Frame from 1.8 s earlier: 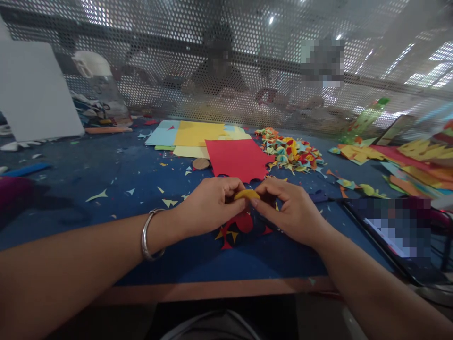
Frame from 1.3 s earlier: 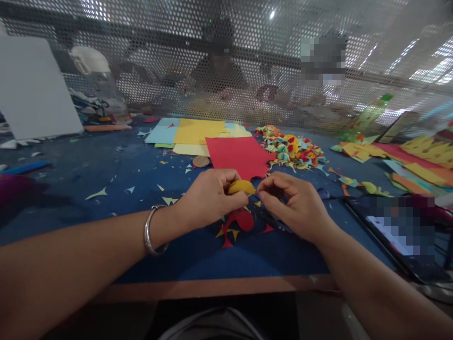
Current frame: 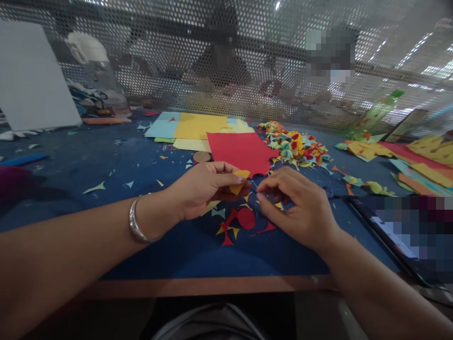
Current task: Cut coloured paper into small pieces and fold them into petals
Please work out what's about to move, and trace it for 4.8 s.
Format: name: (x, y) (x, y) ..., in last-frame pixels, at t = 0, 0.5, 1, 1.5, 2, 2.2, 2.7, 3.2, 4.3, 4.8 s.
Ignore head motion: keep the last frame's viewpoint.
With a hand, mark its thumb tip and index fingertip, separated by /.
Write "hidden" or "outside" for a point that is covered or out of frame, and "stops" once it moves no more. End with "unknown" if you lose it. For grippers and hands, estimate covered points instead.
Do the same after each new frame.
yellow paper circle (folded petal): (239, 180) (245, 183) (254, 186) (253, 185) (253, 190) (252, 192) (255, 186) (251, 178) (256, 193) (258, 189)
left hand: (249, 179)/(241, 181) (254, 186)/(250, 184) (270, 192)/(264, 188) (260, 188)/(258, 193) (263, 194)/(257, 198) (258, 197)/(254, 201) (263, 194)/(256, 201) (262, 184)/(253, 189) (265, 201)/(253, 208) (261, 191)/(256, 197)
right hand: (262, 194)/(260, 196) (259, 197)/(253, 199) (262, 190)/(263, 193) (258, 190)/(260, 193) (258, 188)/(258, 189) (259, 188)/(260, 191) (262, 184)/(262, 188) (261, 190)/(261, 188) (257, 185)/(264, 195) (260, 181)/(269, 192)

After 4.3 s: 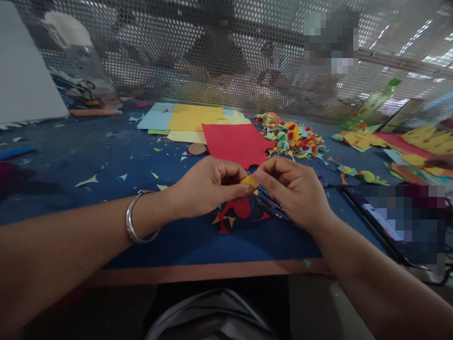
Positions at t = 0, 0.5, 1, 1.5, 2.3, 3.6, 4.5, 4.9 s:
yellow paper circle (folded petal): (250, 181) (252, 177) (242, 179) hidden hidden (232, 184) hidden hidden
red paper circle (folded petal): (242, 208) (242, 208) (242, 208) (243, 208) (243, 198) (247, 180) (247, 179) (245, 182)
left hand: (259, 190)/(248, 197) (255, 180)/(251, 186) (244, 185)/(241, 179) (240, 204)/(237, 198) (240, 201)/(241, 200) (252, 185)/(245, 161) (243, 184)/(244, 172) (241, 188)/(245, 186)
right hand: (251, 174)/(259, 184) (254, 170)/(264, 181) (249, 177)/(255, 186) (252, 178)/(256, 187) (253, 178)/(257, 186) (253, 182)/(256, 186) (253, 186)/(257, 191) (252, 186)/(256, 193)

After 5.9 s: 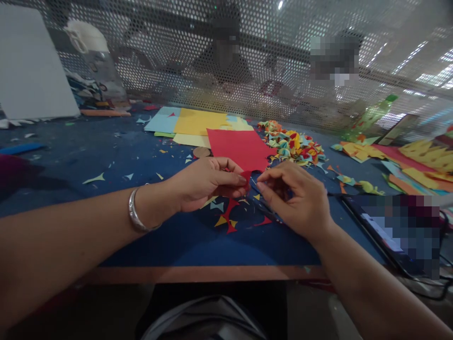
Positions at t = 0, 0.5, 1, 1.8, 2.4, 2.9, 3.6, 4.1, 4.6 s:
red paper circle (folded petal): (244, 180) (247, 184) (254, 184) (251, 182) (250, 186) (251, 185) (250, 184) (252, 183) (256, 180)
left hand: (247, 180)/(242, 177) (248, 179)/(245, 180) (259, 190)/(257, 187) (256, 195)/(252, 187) (245, 192)/(251, 181) (252, 193)/(252, 174) (248, 191)/(253, 173) (250, 190)/(252, 177) (233, 183)/(244, 181)
right hand: (261, 184)/(260, 184) (257, 192)/(251, 188) (262, 184)/(260, 186) (258, 186)/(257, 183) (257, 189)/(254, 186) (258, 185)/(257, 187) (257, 185)/(254, 186) (257, 184)/(257, 186) (262, 180)/(261, 183)

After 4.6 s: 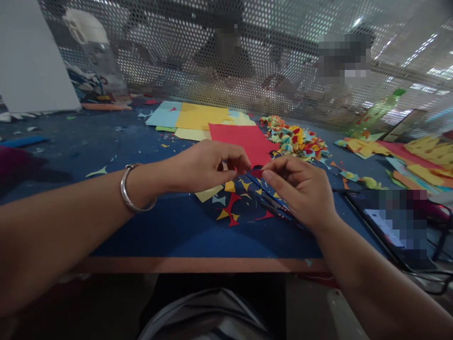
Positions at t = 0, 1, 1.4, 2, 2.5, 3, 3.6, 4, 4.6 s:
red paper circle (folded petal): (258, 174) (256, 177) (256, 178) (255, 174) (259, 175) (260, 175) (253, 184) (254, 182) (257, 178)
left hand: (235, 177)/(246, 175) (247, 183)/(245, 179) (258, 182)/(250, 168) (255, 179)/(247, 159) (259, 171)/(247, 159) (257, 180)/(249, 160) (255, 187)/(249, 167) (256, 186)/(246, 166) (259, 179)/(249, 181)
right hand: (264, 174)/(264, 177) (262, 176)/(260, 178) (261, 179)/(259, 179) (261, 178)/(261, 179) (264, 177)/(265, 181) (264, 178)/(265, 182) (259, 182)/(259, 186) (258, 181)/(257, 183) (262, 176)/(262, 180)

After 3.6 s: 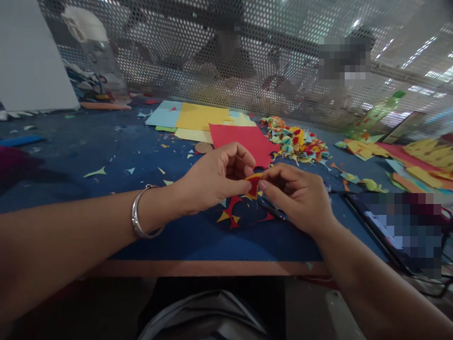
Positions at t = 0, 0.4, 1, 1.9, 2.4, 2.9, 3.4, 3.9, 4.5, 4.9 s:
yellow paper circle (folded petal): (253, 178) (253, 177) (257, 173) (261, 181) (253, 170) (249, 169) (249, 169) (251, 172) stops
red paper circle (folded petal): (255, 186) (255, 184) (258, 179) (264, 191) (257, 177) (253, 175) (253, 175) (254, 177) stops
blue hot glue gun: hidden hidden hidden (330, 172) (330, 172) (306, 182) (312, 174) (324, 175) (324, 176) (321, 180)
left hand: (257, 189)/(251, 168) (258, 188)/(247, 167) (261, 181)/(250, 183) (260, 184)/(258, 190) (252, 175)/(250, 179) (249, 174)/(246, 176) (248, 174)/(244, 176) (249, 175)/(247, 179) (249, 175)/(248, 181) (249, 176)/(248, 183)
right hand: (260, 184)/(261, 187) (260, 183)/(259, 185) (263, 178)/(264, 181) (268, 176)/(268, 189) (316, 186)/(309, 181) (316, 192)/(299, 175) (309, 192)/(305, 182) (312, 196)/(308, 190) (307, 199)/(303, 193) (304, 201)/(301, 194)

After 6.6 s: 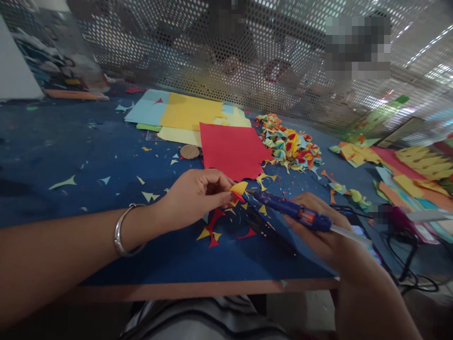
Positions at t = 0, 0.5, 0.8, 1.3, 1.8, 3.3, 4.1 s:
yellow paper circle (folded petal): (239, 189) (236, 189) (238, 194) (249, 216) (242, 221) (234, 185) (238, 197)
red paper circle (folded petal): (239, 196) (234, 198) (235, 203) (244, 225) (239, 226) hidden hidden
blue hot glue gun: (296, 212) (289, 199) (289, 197) (286, 203) stops
left hand: (236, 196)/(228, 199) (236, 197)/(227, 199) (237, 203)/(228, 205) (246, 224)/(238, 226) (244, 222)/(241, 223) (230, 185)/(229, 186) (234, 194)/(233, 195)
right hand: (290, 220)/(289, 216) (301, 208)/(292, 195) (300, 208)/(290, 190) (286, 230)/(288, 206) (253, 242)/(253, 222) (354, 276)/(361, 263) (361, 267)/(372, 263)

